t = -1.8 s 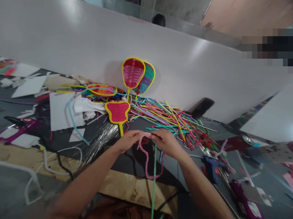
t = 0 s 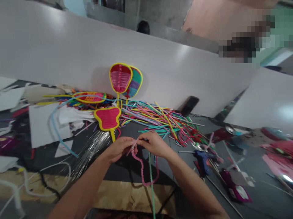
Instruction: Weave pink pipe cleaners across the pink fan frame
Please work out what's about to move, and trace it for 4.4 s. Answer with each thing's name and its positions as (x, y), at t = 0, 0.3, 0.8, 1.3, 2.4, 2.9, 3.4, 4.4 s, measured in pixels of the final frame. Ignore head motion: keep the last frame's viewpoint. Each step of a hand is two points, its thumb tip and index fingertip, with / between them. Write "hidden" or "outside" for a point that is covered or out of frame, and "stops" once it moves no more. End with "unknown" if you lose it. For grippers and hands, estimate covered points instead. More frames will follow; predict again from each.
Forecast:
pink fan frame with green stem: (149, 162) (149, 162) (145, 159) (144, 153) (143, 152) stops
left hand: (137, 141)/(136, 147) (137, 141)/(137, 144) (133, 141)/(128, 146) (133, 130)/(133, 133) (135, 132)/(133, 134) (130, 133)/(129, 125) (116, 144)/(112, 133) (113, 157)/(120, 150)
right hand: (137, 142)/(136, 145) (137, 141)/(136, 142) (157, 131)/(153, 130) (158, 137)/(155, 134) (207, 156)/(202, 152) (218, 166)/(214, 162) (214, 168)/(210, 163) (203, 166)/(201, 159)

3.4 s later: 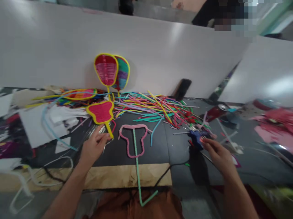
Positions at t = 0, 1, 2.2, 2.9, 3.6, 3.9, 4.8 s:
pink fan frame with green stem: (135, 141) (135, 141) (135, 143) (144, 138) (141, 142) (139, 141) (138, 142)
left hand: (109, 135)/(104, 126) (108, 147)/(114, 139) (134, 125)/(134, 126) (134, 119)/(133, 122) (128, 124)/(128, 126) (126, 124)/(125, 127) (127, 124)/(126, 127)
right hand: (204, 144)/(201, 140) (195, 143)/(192, 138) (142, 125)/(143, 128) (153, 122)/(153, 126) (150, 125)/(150, 127) (153, 123)/(151, 127) (151, 125)/(148, 127)

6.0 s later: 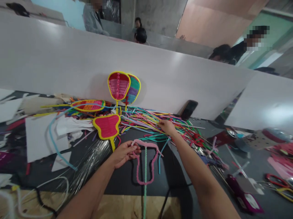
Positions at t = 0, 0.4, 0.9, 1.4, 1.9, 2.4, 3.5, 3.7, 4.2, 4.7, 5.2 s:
right hand: (159, 125)/(158, 126) (164, 119)/(161, 119) (168, 116)/(164, 114) (163, 127)/(161, 127) (166, 128)/(164, 127) (154, 129)/(152, 126) (179, 95)/(176, 98) (181, 113)/(178, 114) (160, 136)/(155, 133) (152, 130)/(153, 124) (159, 128)/(157, 129)

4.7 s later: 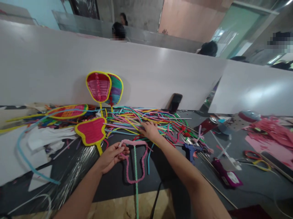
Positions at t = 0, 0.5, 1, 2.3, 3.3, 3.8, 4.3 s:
right hand: (141, 128)/(141, 122) (147, 126)/(146, 127) (151, 118)/(150, 118) (150, 124)/(150, 124) (159, 125)/(158, 124) (140, 128)/(140, 128) (148, 114)/(147, 114)

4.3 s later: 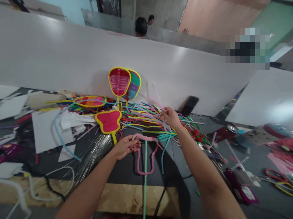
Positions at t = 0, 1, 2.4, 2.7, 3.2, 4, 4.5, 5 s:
pink fan frame with green stem: (146, 155) (146, 156) (146, 155) (146, 155) (146, 154) (150, 153) (152, 154) (152, 156)
bunch of light pink pipe cleaners: (162, 108) (195, 104) (152, 123) (149, 122) hidden hidden hidden hidden
left hand: (139, 140)/(137, 140) (139, 140)/(137, 140) (139, 140)/(138, 140) (139, 141)/(138, 140) (136, 140)/(136, 138) (157, 135)/(158, 135) (162, 137)/(160, 140) (163, 139)/(160, 142)
right hand: (162, 112)/(161, 112) (186, 105)/(186, 105) (160, 132)/(154, 127) (161, 128)/(158, 124) (167, 130)/(165, 125) (166, 142)/(162, 139) (172, 140)/(166, 143) (166, 140)/(164, 145)

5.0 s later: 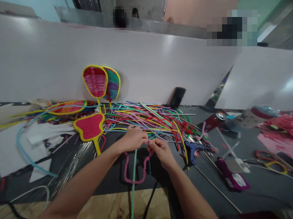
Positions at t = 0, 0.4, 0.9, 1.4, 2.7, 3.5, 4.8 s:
pink fan frame with green stem: (136, 161) (134, 161) (120, 162) (116, 161) (119, 163) (120, 161) (124, 160)
single light pink pipe cleaner: hidden hidden hidden hidden hidden (135, 106) (164, 153)
left hand: (147, 139)/(145, 143) (135, 138)/(135, 142) (115, 142)/(115, 144) (111, 142)/(110, 140) (107, 144)/(113, 139) (109, 145)/(115, 139) (115, 144)/(119, 139)
right hand: (149, 141)/(148, 147) (149, 142)/(148, 148) (172, 131)/(171, 129) (144, 118)/(147, 112) (149, 118)/(148, 116) (136, 108)/(137, 109) (160, 152)/(157, 153)

